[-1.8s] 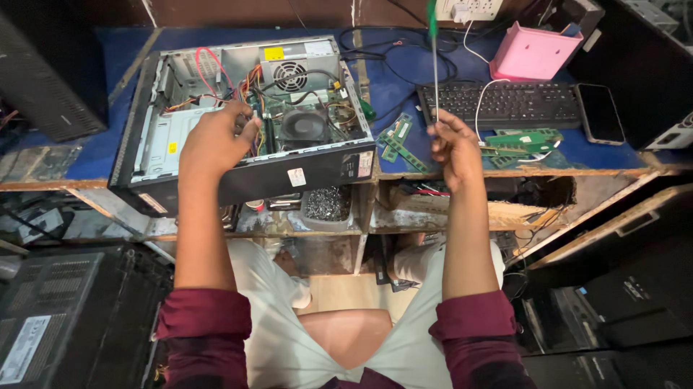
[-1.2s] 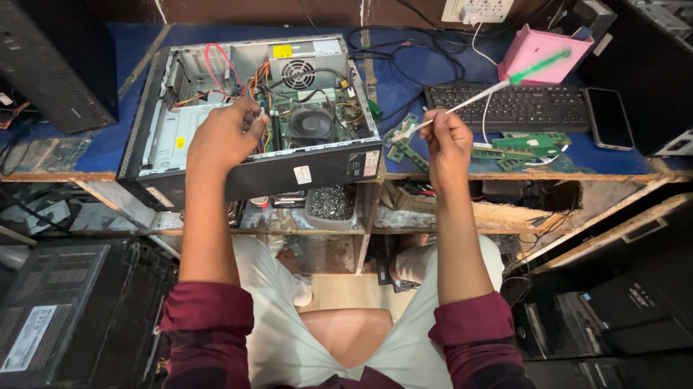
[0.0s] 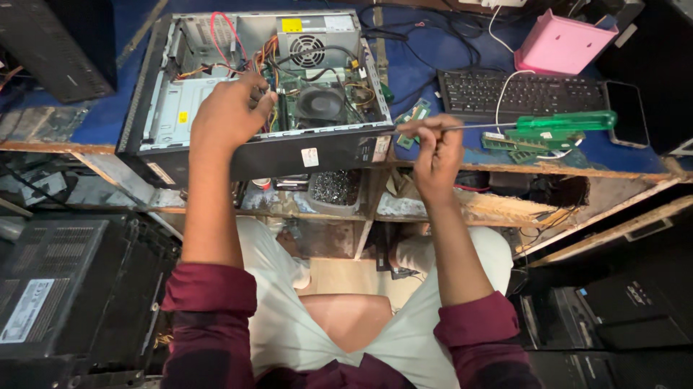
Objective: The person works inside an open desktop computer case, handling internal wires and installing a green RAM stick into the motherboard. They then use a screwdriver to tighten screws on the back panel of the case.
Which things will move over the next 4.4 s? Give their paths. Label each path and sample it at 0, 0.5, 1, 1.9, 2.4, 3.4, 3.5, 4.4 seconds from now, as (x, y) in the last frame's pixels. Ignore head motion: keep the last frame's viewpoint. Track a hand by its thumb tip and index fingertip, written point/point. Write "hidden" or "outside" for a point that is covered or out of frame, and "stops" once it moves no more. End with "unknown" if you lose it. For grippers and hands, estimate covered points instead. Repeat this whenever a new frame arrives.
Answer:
long green-handled screwdriver: (504, 125) (455, 131) (458, 159) (459, 141) (472, 133) (458, 155) (462, 144) (440, 121)
right hand: (426, 128)/(426, 123) (395, 133)/(397, 134) (394, 138)/(395, 140) (400, 136)/(400, 138) (407, 134)/(407, 134) (397, 141)/(396, 141) (399, 141)/(398, 141) (386, 139)/(387, 141)

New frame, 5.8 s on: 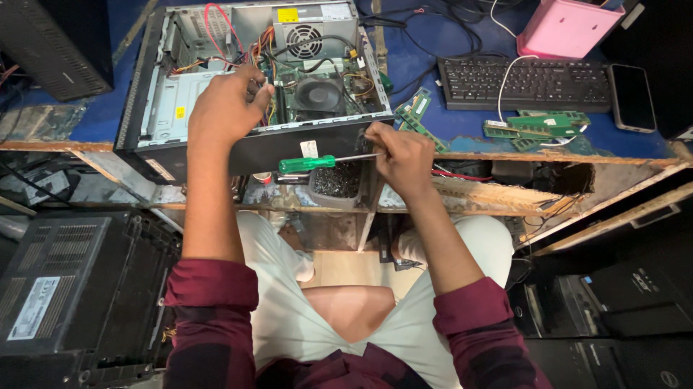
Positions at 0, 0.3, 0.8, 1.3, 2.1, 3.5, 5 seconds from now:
long green-handled screwdriver: (352, 158) (355, 167) (364, 175) (356, 174) (364, 191) (360, 160) (364, 174)
right hand: (378, 140)/(372, 130) (379, 147)/(372, 137) (378, 149)/(377, 133) (381, 155)/(372, 140) (386, 170)/(373, 162) (385, 135)/(381, 131) (383, 138)/(380, 134)

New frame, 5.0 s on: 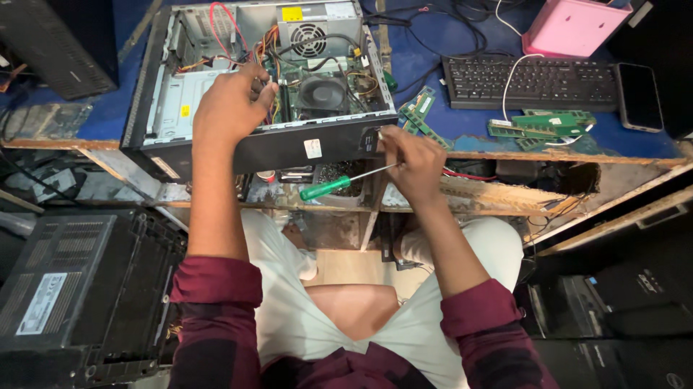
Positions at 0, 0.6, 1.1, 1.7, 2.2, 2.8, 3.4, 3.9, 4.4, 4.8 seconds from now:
long green-handled screwdriver: (368, 173) (364, 168) (365, 174) (365, 174) (361, 182) (364, 176) (377, 194) (373, 180) (380, 185) (386, 204)
right hand: (387, 138)/(385, 133) (391, 140)/(382, 129) (382, 137)/(382, 131) (387, 137)/(384, 135) (381, 144)/(378, 140) (379, 143)/(380, 140) (399, 152)/(400, 146) (396, 143)/(389, 129) (398, 143)/(393, 135) (394, 159)/(390, 147)

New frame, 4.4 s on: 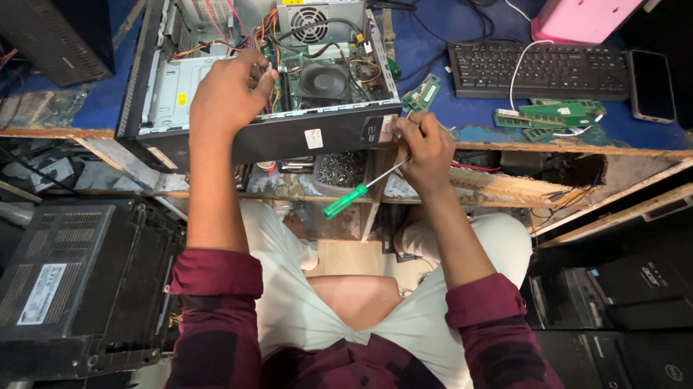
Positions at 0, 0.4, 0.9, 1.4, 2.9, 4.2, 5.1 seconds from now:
long green-handled screwdriver: (383, 175) (389, 195) (379, 173) (386, 171) (386, 163) (384, 174) (386, 184)
right hand: (402, 132)/(398, 124) (398, 149)/(394, 136) (397, 130)/(395, 124) (397, 130)/(404, 132) (393, 118)/(407, 117) (392, 125)/(410, 115) (390, 131)/(393, 131)

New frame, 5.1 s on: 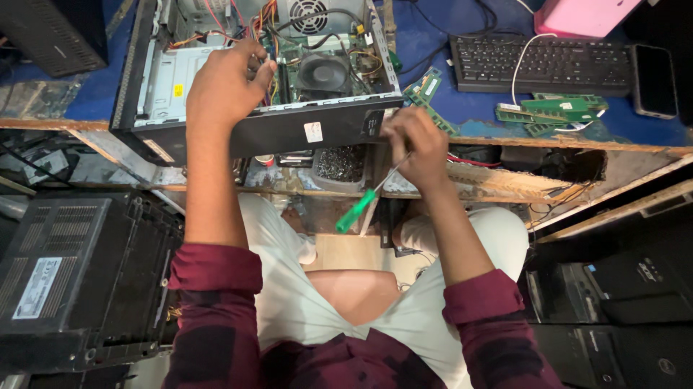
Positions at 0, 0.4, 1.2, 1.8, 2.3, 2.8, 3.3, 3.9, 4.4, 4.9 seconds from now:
long green-handled screwdriver: (387, 178) (407, 155) (432, 144) (424, 126) (401, 142) (498, 136) (506, 159) (465, 155) (464, 133) (465, 99)
right hand: (392, 125)/(394, 124) (408, 107)/(413, 106) (405, 115)/(406, 104) (410, 102)/(414, 95) (408, 109)/(413, 106) (499, 97)/(445, 114) (449, 115)/(452, 126) (399, 138)/(400, 129) (394, 136)/(400, 123) (391, 124)/(412, 103)

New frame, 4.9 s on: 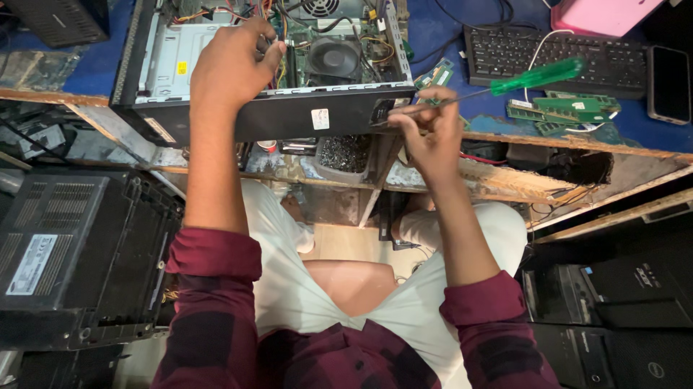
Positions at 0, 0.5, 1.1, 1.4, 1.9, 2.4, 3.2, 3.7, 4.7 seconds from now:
long green-handled screwdriver: (482, 92) (478, 90) (455, 96) (445, 111) (437, 113) (426, 147) (352, 163) (343, 150) (353, 178)
right hand: (402, 113)/(425, 93) (398, 109)/(429, 77) (387, 113)/(397, 108) (385, 117)/(397, 121) (383, 122)/(389, 124) (386, 129)/(386, 130) (389, 140)/(382, 127) (386, 137)/(376, 123) (381, 135)/(383, 136)

